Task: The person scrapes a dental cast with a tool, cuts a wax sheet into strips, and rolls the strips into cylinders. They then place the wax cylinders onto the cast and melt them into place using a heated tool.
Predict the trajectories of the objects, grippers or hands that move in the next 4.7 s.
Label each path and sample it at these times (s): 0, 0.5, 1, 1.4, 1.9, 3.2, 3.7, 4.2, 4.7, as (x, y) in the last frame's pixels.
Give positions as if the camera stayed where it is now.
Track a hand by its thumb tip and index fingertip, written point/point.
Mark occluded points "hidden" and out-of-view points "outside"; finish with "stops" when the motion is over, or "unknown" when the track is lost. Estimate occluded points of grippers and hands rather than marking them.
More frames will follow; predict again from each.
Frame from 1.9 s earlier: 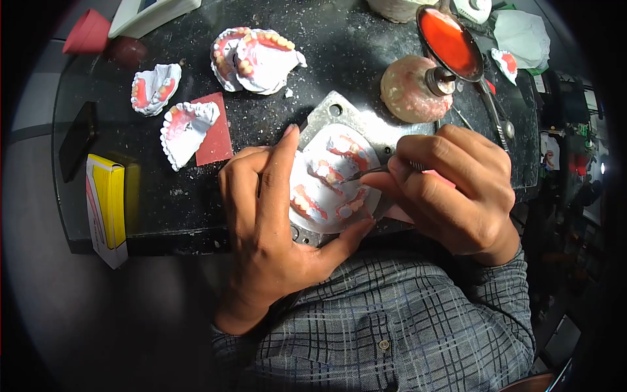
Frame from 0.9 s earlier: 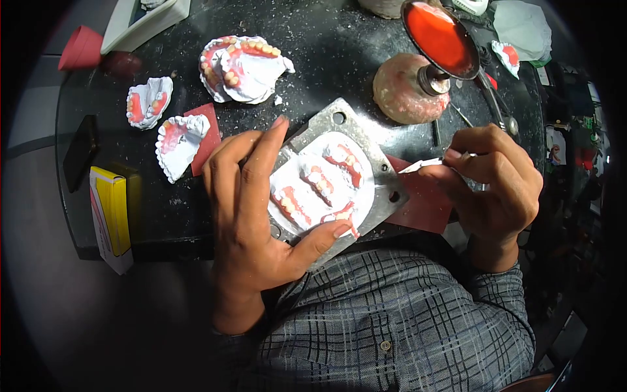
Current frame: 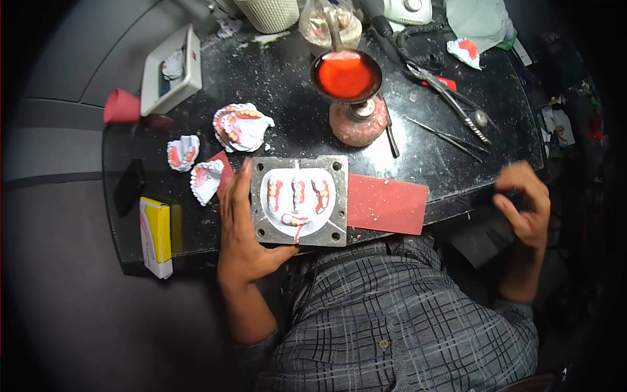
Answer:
square metal flask with dental cast: (299, 201) (309, 211) (277, 290) (233, 353) (238, 383) (270, 218) stops
metal air blow gun: hidden (486, 193) (504, 207) (493, 291) (381, 333) hidden hidden hidden hidden
large pink wax sheet: (386, 205) (386, 205) (386, 205) (386, 205) (386, 205) (386, 205) (384, 207) (440, 198) (483, 181)
left hand: (293, 239)/(247, 161) (316, 235)/(254, 200) (314, 284)/(231, 282) (260, 316)/(221, 358) (258, 344)/(232, 388) (266, 241)/(227, 196) (203, 214)/(190, 202) (235, 223)/(219, 214) (244, 212)/(228, 200)
right hand: (495, 200)/(501, 183) (474, 191)/(490, 180) (516, 214)/(503, 188) (474, 301)/(480, 287) (379, 341)/(375, 332) (487, 197)/(499, 191) (410, 249)/(421, 199) (456, 247)/(474, 183) (498, 212)/(492, 179)

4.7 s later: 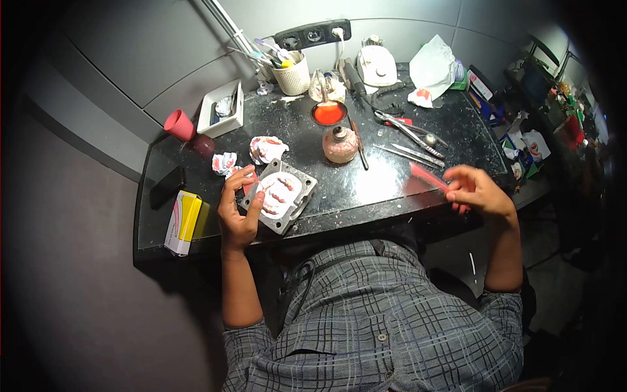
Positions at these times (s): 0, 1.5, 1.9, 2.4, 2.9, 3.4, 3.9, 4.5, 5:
large pink wax sheet: (436, 182) (375, 133) (376, 126) (391, 148) (378, 136) (379, 126) (381, 131) (377, 126) (383, 137)
right hand: (449, 197)/(443, 179) (386, 144)/(383, 116) (384, 134)/(383, 111) (411, 129)/(401, 139) (387, 117)/(382, 126) (384, 114)/(380, 119) (385, 118)/(380, 124) (382, 115)/(379, 119) (392, 121)/(387, 128)

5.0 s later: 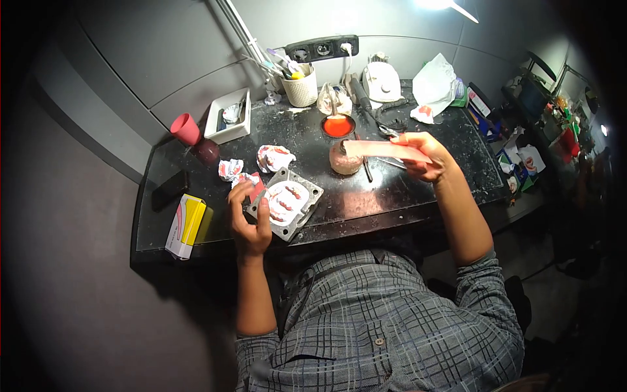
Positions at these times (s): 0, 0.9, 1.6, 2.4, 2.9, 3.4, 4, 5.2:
large pink wax sheet: (387, 151) (392, 196) (395, 201) (395, 195) stops
left hand: (266, 197)/(253, 182) (381, 199)/(384, 204) (386, 235)/(386, 225) (385, 225)/(389, 219) (387, 225)/(391, 216) (389, 224)/(391, 215) (392, 226)/(393, 215) (398, 225)/(397, 216)
right hand: (397, 136)/(392, 142) (403, 225)/(405, 215) (399, 235)/(406, 229) (401, 226)/(402, 218) (403, 226)/(399, 216) (401, 223)/(400, 216) (404, 222)/(407, 216) (408, 221)/(411, 215)

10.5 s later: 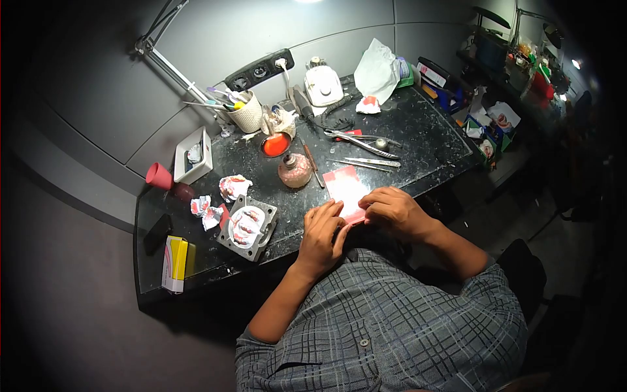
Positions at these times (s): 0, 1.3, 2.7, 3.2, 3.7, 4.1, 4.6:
flat metal wax knife: (374, 162) (367, 162) (359, 202) (357, 200) (358, 203) (363, 203) (382, 210)
large pink wax sheet: (346, 194) (346, 209) (341, 211) (342, 210) stops
left hand: (347, 226)/(343, 221) (358, 228)/(349, 210) (361, 227)/(341, 199) (362, 227)/(341, 197) (363, 228)/(342, 196) stops
right hand: (369, 219)/(370, 212) (370, 157)/(369, 153) (347, 202)/(340, 189) (346, 201)/(339, 188) (349, 201)/(344, 189) (353, 202)/(350, 193) (370, 205)/(366, 197)

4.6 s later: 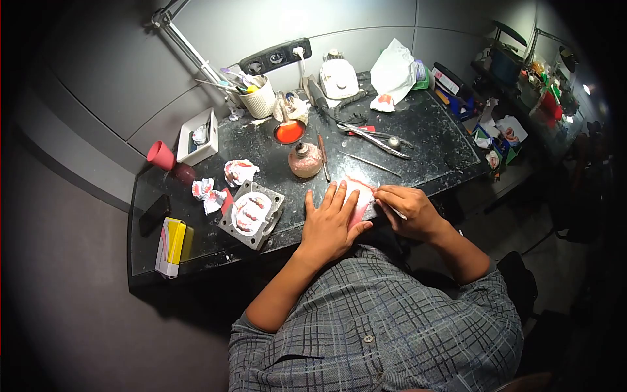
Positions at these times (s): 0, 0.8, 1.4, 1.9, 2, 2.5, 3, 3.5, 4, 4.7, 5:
flat metal wax knife: (391, 208) (378, 188) (395, 178) (392, 182) (397, 176) (395, 173) (410, 163) stops
large pink wax sheet: (355, 204) (355, 204) (356, 206) (357, 206) (358, 206) (364, 218) (364, 213) (359, 196) (352, 197) stops
thin rolled pink wax strip: (361, 182) (361, 182) (382, 181) (387, 184) (389, 177) stops
left hand: (368, 223)/(354, 188) (365, 223)/(354, 190) (355, 225)/(351, 195) (355, 229)/(356, 199) (354, 227)/(354, 195) (352, 240)/(364, 206) (346, 230)/(356, 204) (356, 233)/(359, 221) (354, 227)/(354, 218) (353, 229)/(355, 221) (355, 226)/(357, 216)
right hand: (380, 202)/(377, 193) (375, 189)/(378, 182) (399, 179)/(399, 171) (393, 183)/(384, 174) (394, 176)/(389, 163) (407, 180)/(394, 164) (391, 226)/(394, 219) (373, 228)/(381, 222) (372, 221)/(371, 216) (366, 220)/(365, 215) (369, 221)/(365, 214)

